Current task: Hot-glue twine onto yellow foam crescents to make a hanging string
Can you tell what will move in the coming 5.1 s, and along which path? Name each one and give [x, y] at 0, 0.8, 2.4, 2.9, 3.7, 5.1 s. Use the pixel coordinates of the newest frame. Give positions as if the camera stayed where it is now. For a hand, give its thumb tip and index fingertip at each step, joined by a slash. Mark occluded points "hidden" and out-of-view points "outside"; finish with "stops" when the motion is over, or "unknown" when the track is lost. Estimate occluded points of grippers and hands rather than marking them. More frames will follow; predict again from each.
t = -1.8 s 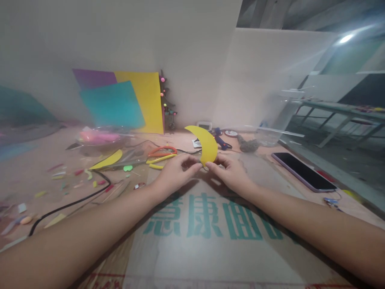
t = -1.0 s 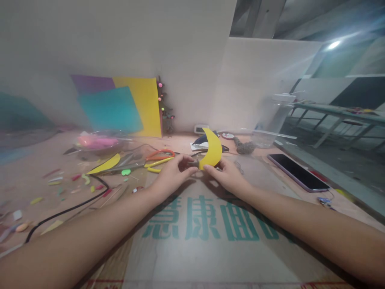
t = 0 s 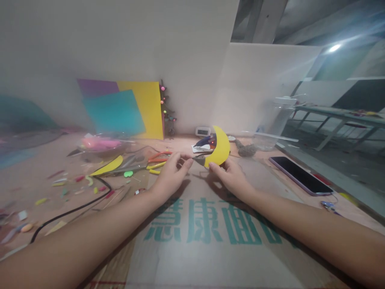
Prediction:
yellow foam crescent with grey tip: [223, 147] [214, 153] [211, 150] [215, 149] [218, 153] [215, 154]
length of twine: [239, 169] [239, 169] [226, 169] hidden hidden hidden
left hand: [192, 160]/[191, 161] [198, 170]/[196, 173] [195, 164]/[192, 168] [197, 167]/[198, 169] [199, 172]/[199, 172] [200, 174]/[199, 172]
right hand: [211, 163]/[209, 163] [206, 170]/[203, 166] unknown

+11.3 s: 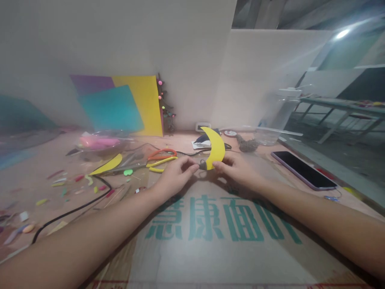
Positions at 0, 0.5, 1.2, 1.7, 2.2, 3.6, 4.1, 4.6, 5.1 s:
yellow foam crescent with grey tip: [218, 147] [218, 147] [217, 148] [217, 149] [225, 167] [214, 192] [217, 189] [220, 185] [215, 181]
length of twine: hidden hidden hidden hidden [205, 166] [211, 174] [209, 171] [210, 166] [211, 165]
left hand: [198, 166]/[196, 170] [199, 169]/[200, 162] [199, 169]/[200, 164] [199, 169]/[199, 171] [196, 162]/[197, 164] [198, 169]/[201, 164] [197, 166]/[199, 165] [198, 168]/[197, 175] [194, 166]/[195, 174]
right hand: [212, 163]/[212, 167] [212, 162]/[218, 172] [211, 164]/[217, 173] [216, 159]/[216, 159] [213, 169]/[214, 168] [211, 164]/[208, 166] [212, 168]/[213, 174] [213, 162]/[214, 170] [219, 157]/[217, 161]

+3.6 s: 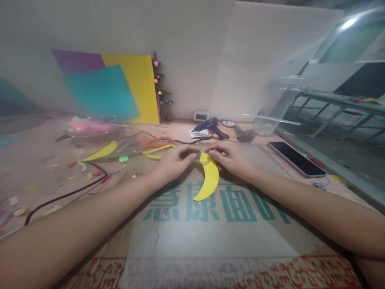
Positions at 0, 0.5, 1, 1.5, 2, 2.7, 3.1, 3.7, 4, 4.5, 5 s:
yellow foam crescent with grey tip: [211, 178] [214, 176] [217, 172] [213, 168] [211, 176] [207, 151] [217, 151] [211, 158] [211, 160] stops
blue hot glue gun: [209, 125] [209, 125] [209, 125] [209, 125] [209, 125] [236, 103] [274, 92] [248, 125] [247, 129] stops
length of twine: [208, 161] [207, 159] [208, 154] [209, 153] [217, 161] [213, 134] [226, 135] [218, 142] [217, 143] stops
left hand: [196, 156]/[199, 151] [195, 153]/[197, 153] [196, 155]/[194, 162] [192, 152]/[192, 161] [191, 150]/[187, 162] [185, 121]/[178, 139] [192, 117]/[183, 135] [191, 125]/[182, 140] [191, 127]/[184, 141] [192, 128]/[186, 142] [192, 129]/[187, 143]
right hand: [209, 152]/[206, 154] [210, 156]/[210, 162] [211, 150]/[211, 157] [217, 145]/[215, 149] [216, 133]/[217, 127] [226, 112]/[228, 119] [249, 113]/[246, 119] [241, 134]/[244, 145] [238, 139]/[242, 146] [234, 140]/[238, 145] [233, 140]/[237, 145]

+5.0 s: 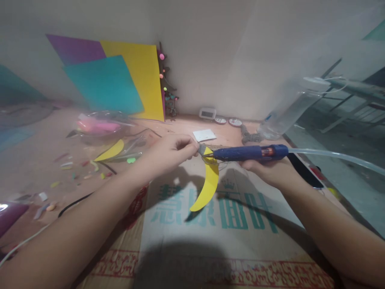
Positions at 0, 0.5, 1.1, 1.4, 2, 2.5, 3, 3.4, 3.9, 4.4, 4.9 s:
yellow foam crescent with grey tip: [211, 181] [211, 181] [210, 182] [210, 183] [208, 188] [211, 195] [196, 207] [196, 203] [206, 184] [220, 187] [220, 188]
blue hot glue gun: [250, 153] [250, 153] [252, 151] [253, 151] [254, 149] [250, 137] [215, 124] [215, 126] [217, 131] stops
length of twine: [220, 165] [220, 166] [219, 167] [220, 167] [218, 169] [222, 176] [212, 187] [213, 183] [217, 162] [225, 163] [226, 164]
left hand: [197, 146]/[192, 158] [197, 147]/[190, 159] [199, 145]/[191, 159] [199, 146]/[191, 160] [201, 148]/[192, 160] [200, 154]/[190, 166] [190, 163]/[179, 173] [192, 161]/[181, 171] [191, 144]/[179, 156] [202, 143]/[189, 155] [201, 147]/[190, 158]
right hand: [237, 161]/[240, 162] [236, 160]/[240, 159] [238, 159]/[243, 159] [239, 158]/[242, 156] [240, 156]/[244, 153] [242, 142]/[238, 154] [212, 129]/[217, 130] [211, 132]/[218, 134] [226, 137]/[226, 139] [225, 161]/[212, 134] [228, 164]/[229, 165]

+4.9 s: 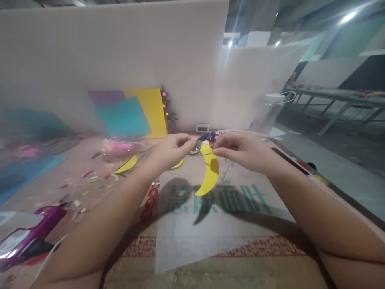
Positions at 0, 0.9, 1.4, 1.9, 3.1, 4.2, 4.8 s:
yellow foam crescent with grey tip: [212, 171] [212, 177] [214, 182] [213, 185] [218, 170] [221, 169] [222, 171]
left hand: [195, 144]/[189, 154] [198, 146]/[190, 157] [199, 151]/[194, 161] [201, 152]/[193, 162] [201, 146]/[197, 155] [207, 154]/[204, 153] [205, 148]/[200, 155]
right hand: [212, 151]/[215, 154] [212, 155]/[202, 145] [211, 147]/[214, 150] [210, 148]/[212, 150] [214, 145]/[216, 152] [211, 151]/[215, 157] [211, 152]/[215, 158]

